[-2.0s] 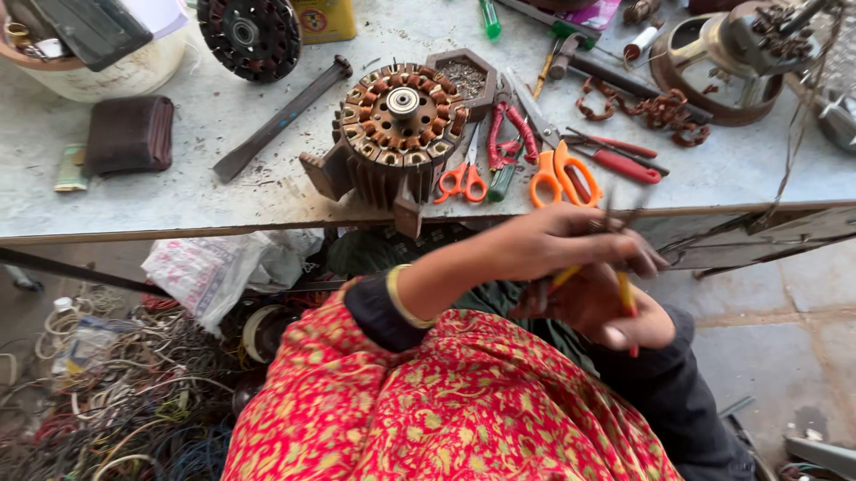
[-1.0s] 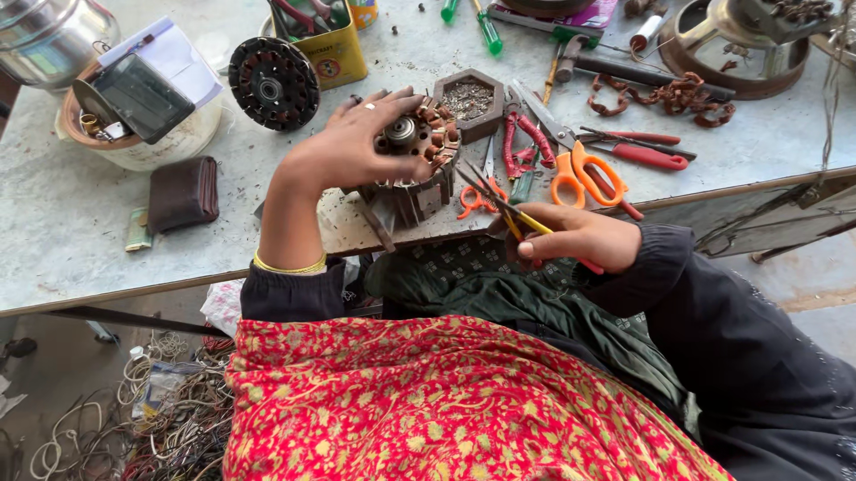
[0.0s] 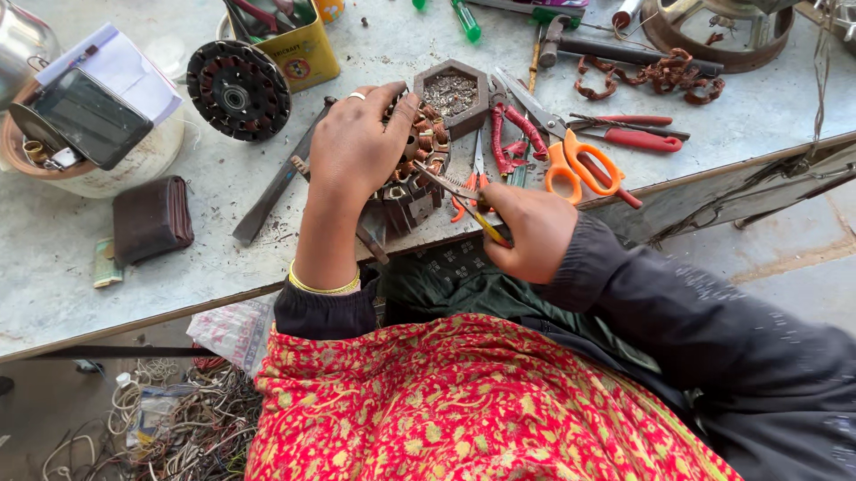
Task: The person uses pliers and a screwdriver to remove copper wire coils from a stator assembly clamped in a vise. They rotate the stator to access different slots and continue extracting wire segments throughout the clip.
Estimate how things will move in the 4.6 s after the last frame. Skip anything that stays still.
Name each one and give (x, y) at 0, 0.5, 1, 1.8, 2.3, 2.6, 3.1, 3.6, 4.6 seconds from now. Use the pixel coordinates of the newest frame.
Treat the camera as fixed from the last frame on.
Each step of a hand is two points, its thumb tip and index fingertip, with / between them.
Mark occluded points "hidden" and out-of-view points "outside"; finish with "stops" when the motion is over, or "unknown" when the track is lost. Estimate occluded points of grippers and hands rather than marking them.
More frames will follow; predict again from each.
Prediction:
pliers with yellow and red handles: (471, 207) (473, 209) (640, 112) (523, 190) (576, 152) (645, 229) (510, 206) (507, 187) (495, 186)
copper-wound stator on finned housing: (399, 163) (403, 159) (399, 163) (391, 164) (394, 173) (403, 178) (406, 179) (404, 172) (387, 169)
copper coil piece: (417, 163) (442, 157) (647, 54) hidden hidden hidden hidden hidden hidden
left hand: (411, 97)/(397, 88) (411, 99)/(401, 88) (405, 98)/(394, 86) (407, 104)/(390, 96) (427, 124)/(415, 105) (436, 126)/(413, 96) (417, 130)/(393, 109) (415, 132)/(394, 109) (402, 135)/(388, 115)
right hand: (488, 236)/(487, 204) (478, 246)/(469, 220) (628, 144)/(608, 126) (543, 219)/(510, 196) (603, 199)/(547, 183) (659, 267)/(603, 236) (537, 250)/(525, 181) (548, 227)/(548, 166) (540, 221)/(517, 168)

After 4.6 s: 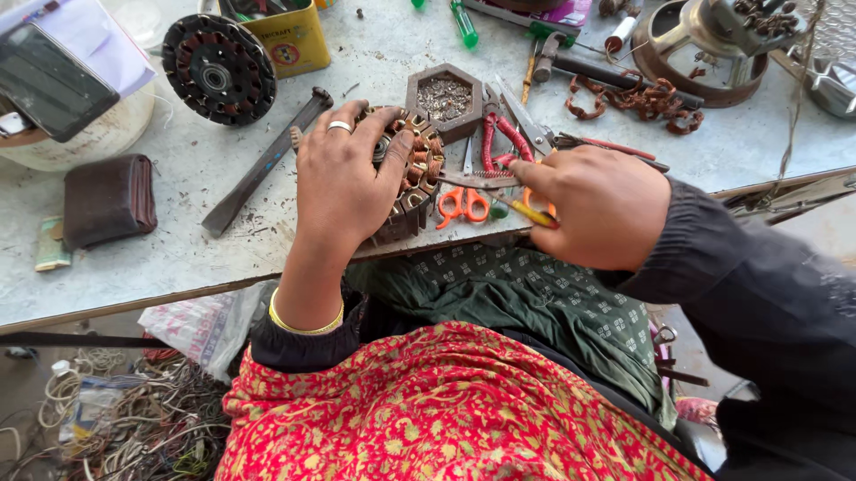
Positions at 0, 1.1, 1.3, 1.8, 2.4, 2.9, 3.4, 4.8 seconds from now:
pliers with yellow and red handles: (498, 194) (504, 207) (499, 204) (506, 203) (499, 202) (500, 209) (491, 200) (471, 222)
right hand: (542, 233)/(521, 177) (526, 243)/(500, 215) (534, 242)/(517, 197) (541, 250)/(529, 185) (542, 247)/(525, 174) (540, 254)/(525, 185) (532, 247)/(530, 197) (481, 262)/(473, 230)

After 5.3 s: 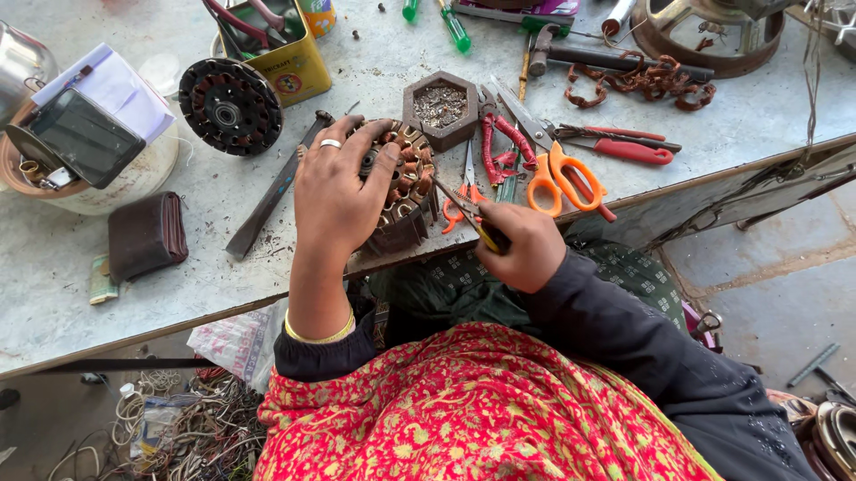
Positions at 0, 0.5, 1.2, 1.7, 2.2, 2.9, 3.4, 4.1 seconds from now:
pliers with yellow and red handles: (472, 215) (482, 213) (459, 207) (458, 205) (460, 221) (463, 209) stops
right hand: (483, 243)/(478, 206) (508, 238)/(467, 250) (477, 242)/(474, 198) (478, 236)/(475, 193) (468, 255)/(449, 241) (483, 230)/(451, 229) (464, 244)/(456, 227) (475, 248)/(471, 222)

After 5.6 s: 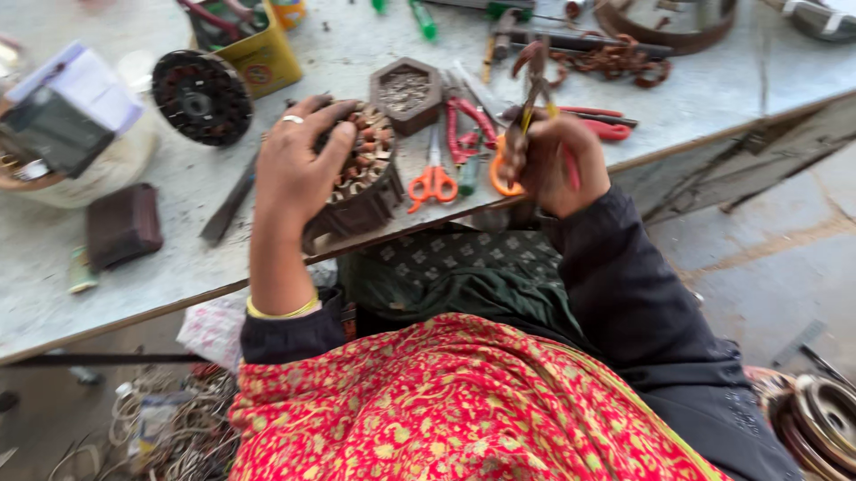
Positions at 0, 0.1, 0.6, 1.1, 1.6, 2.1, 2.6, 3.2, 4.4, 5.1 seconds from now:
pliers with yellow and red handles: (538, 96) (574, 88) (590, 75) (574, 138) (565, 215) (483, 293) (493, 294) (489, 279) (441, 179) (434, 164)
copper-wound stator on finned housing: (350, 167) (353, 167) (349, 167) (352, 166) (349, 176) (342, 165) (342, 167) (325, 157) (350, 156) (349, 153)
copper coil piece: (538, 51) (588, 43) hidden hidden hidden hidden hidden hidden hidden hidden
left hand: (348, 126)/(349, 103) (349, 127)/(350, 104) (357, 128)/(346, 104) (394, 153)/(331, 105) (384, 180)/(345, 115) (381, 205)/(270, 127) (376, 211)/(277, 128) (304, 184)/(264, 89) (350, 88)/(343, 78) (342, 84)/(341, 74)
right hand: (539, 126)/(513, 119) (580, 93)/(544, 91) (606, 63)/(561, 74) (590, 176)/(533, 164) (585, 254)/(537, 236) (502, 310)/(470, 310) (504, 336)/(461, 317) (500, 317)/(461, 304) (448, 212)/(466, 204) (439, 194)/(485, 190)

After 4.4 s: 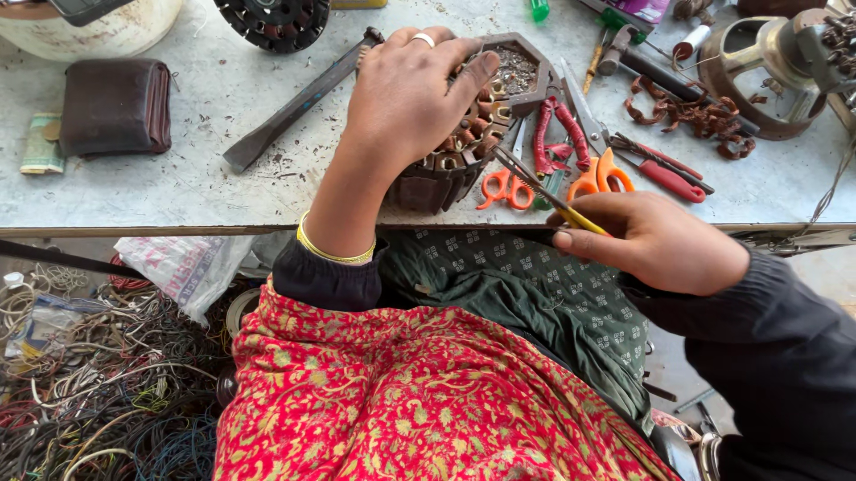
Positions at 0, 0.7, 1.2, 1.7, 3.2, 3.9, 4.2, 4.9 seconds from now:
pliers with yellow and red handles: (551, 200) (555, 185) (554, 190) (528, 206) (574, 198) (560, 203) (560, 202) (538, 193)
left hand: (490, 64)/(471, 46) (481, 55)/(473, 40) (479, 56)/(472, 44) (469, 59)/(466, 49) (480, 65)/(481, 51) stops
right hand: (558, 242)/(562, 233) (561, 223)/(598, 229) (566, 230)/(607, 233) (533, 237)/(524, 256) (589, 239)/(630, 219) (568, 242)/(619, 230) (562, 234)/(603, 237) (561, 234)/(571, 225)

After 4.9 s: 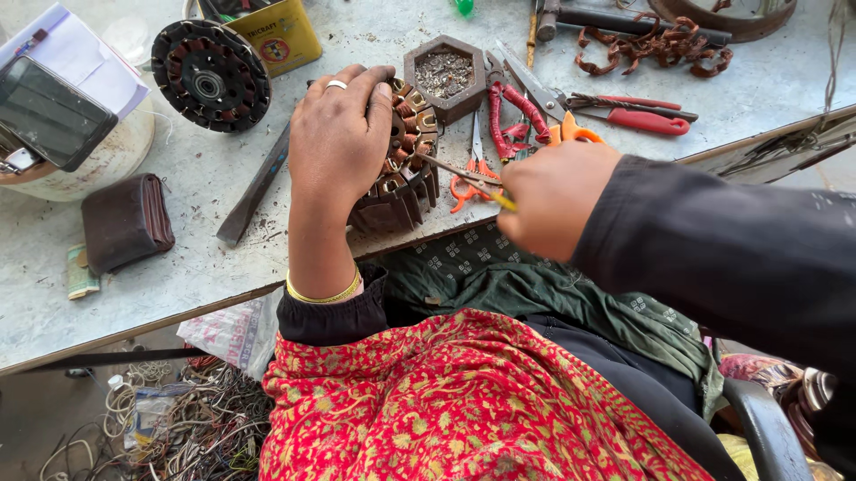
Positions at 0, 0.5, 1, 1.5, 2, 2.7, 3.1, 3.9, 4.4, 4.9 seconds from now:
pliers with yellow and red handles: (479, 183) (465, 201) (478, 176) (465, 205) (470, 186) (637, 72) (631, 75) (660, 261) (631, 291) (612, 295)
copper-wound stator on finned housing: (387, 155) (378, 157) (380, 155) (380, 157) (377, 159) (372, 158) (373, 154) (384, 153) (379, 165) (399, 184)
copper coil piece: hidden (421, 153) (419, 153) (418, 148) (419, 153) (656, 13) (633, 34) hidden hidden hidden
left hand: (382, 87)/(385, 72) (373, 92)/(378, 77) (377, 93)/(383, 76) (373, 91)/(378, 74) (372, 93)/(377, 77) (368, 93)/(373, 76) (369, 90)/(375, 71) (422, 201)/(337, 83) (407, 204)/(323, 78) (412, 248)/(403, 242)
right hand: (509, 215)/(520, 203) (477, 226)/(480, 217) (492, 188)/(501, 165) (469, 244)/(468, 233) (475, 209)/(481, 194) (639, 68)/(611, 88) (660, 62)/(587, 72) (674, 297)/(601, 257) (644, 330)/(580, 289) (624, 336)/(564, 297)

